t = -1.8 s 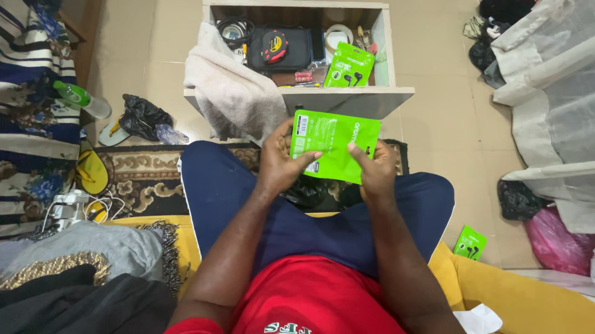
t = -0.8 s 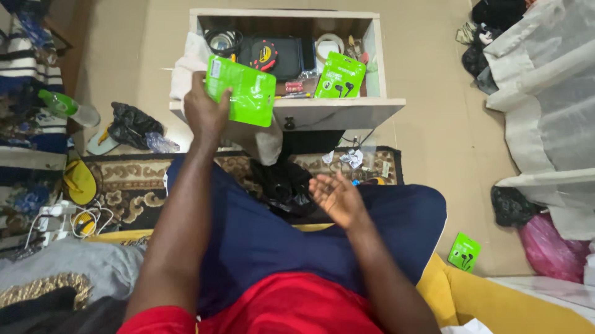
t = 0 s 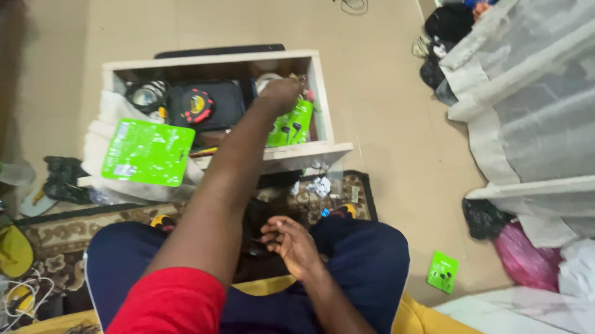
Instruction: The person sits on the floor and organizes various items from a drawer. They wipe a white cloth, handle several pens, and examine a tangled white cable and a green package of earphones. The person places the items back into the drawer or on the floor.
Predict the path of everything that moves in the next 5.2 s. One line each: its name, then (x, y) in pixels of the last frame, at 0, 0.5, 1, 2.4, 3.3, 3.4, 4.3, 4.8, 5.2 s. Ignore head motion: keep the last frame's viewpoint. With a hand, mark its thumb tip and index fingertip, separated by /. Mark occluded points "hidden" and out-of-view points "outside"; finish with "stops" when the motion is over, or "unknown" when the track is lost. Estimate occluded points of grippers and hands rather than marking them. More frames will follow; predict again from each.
green earphone package: (292, 123) (287, 113) (248, 222) (235, 274) (215, 245) (213, 246) (208, 241) (195, 240) (230, 256)
left hand: (290, 98)/(297, 92) (280, 96)/(276, 94) (236, 206)/(230, 211) (250, 235)/(242, 247) (248, 241)/(230, 248) (244, 243)/(225, 250) (238, 241)/(222, 246) (237, 232)/(238, 230) (221, 244)/(212, 239)
right hand: (280, 223)/(272, 222) (278, 219)/(272, 215) (302, 226)/(306, 231) (250, 249)/(253, 244) (253, 240)/(265, 244) (253, 241)/(264, 243) (249, 245)/(255, 240) (254, 232)/(256, 230) (259, 233)/(269, 231)

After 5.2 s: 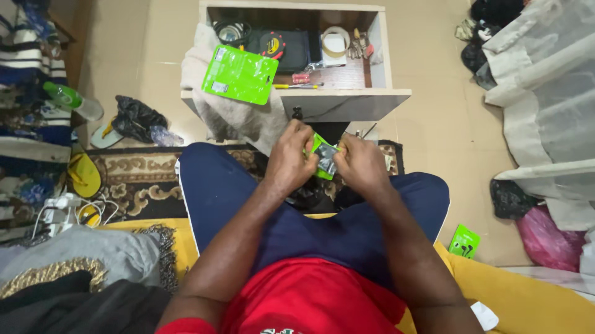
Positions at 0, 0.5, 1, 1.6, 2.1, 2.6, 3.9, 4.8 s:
green earphone package: (322, 156) (322, 146) (314, 165) (311, 168) (323, 154) (329, 156) (331, 159) (344, 122)
left hand: (309, 153)/(305, 144) (311, 163)/(314, 157) (307, 159)/(311, 149) (309, 157)/(305, 149) (318, 150)/(305, 126) (318, 136)/(316, 135) (326, 145)/(321, 144) (314, 133)/(311, 124)
right hand: (336, 152)/(344, 152) (336, 157)/(340, 151) (337, 150)/(337, 147) (327, 148)/(316, 136) (340, 153)/(336, 143) (348, 138)/(344, 130) (345, 154)/(350, 154) (370, 107)/(375, 112)

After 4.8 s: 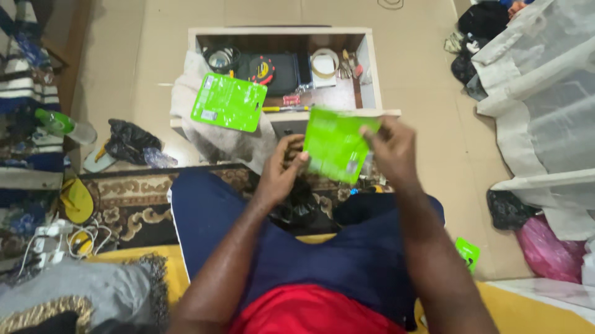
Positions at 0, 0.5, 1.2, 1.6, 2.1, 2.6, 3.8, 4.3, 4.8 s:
green earphone package: (229, 102) (229, 102) (262, 82) (319, 121) (365, 139) (386, 143) hidden hidden hidden
green earphone package: (337, 144) (330, 69) (335, 78) stops
black plastic bag: (296, 206) (296, 206) (283, 193) (288, 181) (297, 192) (322, 181) (337, 148) (333, 166) (328, 181)
left hand: (306, 155)/(303, 146) (320, 184)/(318, 160) (282, 201)/(278, 195) (282, 199)/(273, 182) (284, 178)/(281, 183) (292, 171)/(298, 174) (303, 171)/(314, 146) (312, 189)/(318, 168) (314, 207)/(319, 188)
right hand: (363, 128)/(368, 133) (352, 73)/(343, 65) (290, 90)/(293, 71) (348, 136)/(353, 123) (389, 159)/(393, 149) (400, 163)/(399, 151) (371, 151)/(374, 155) unknown

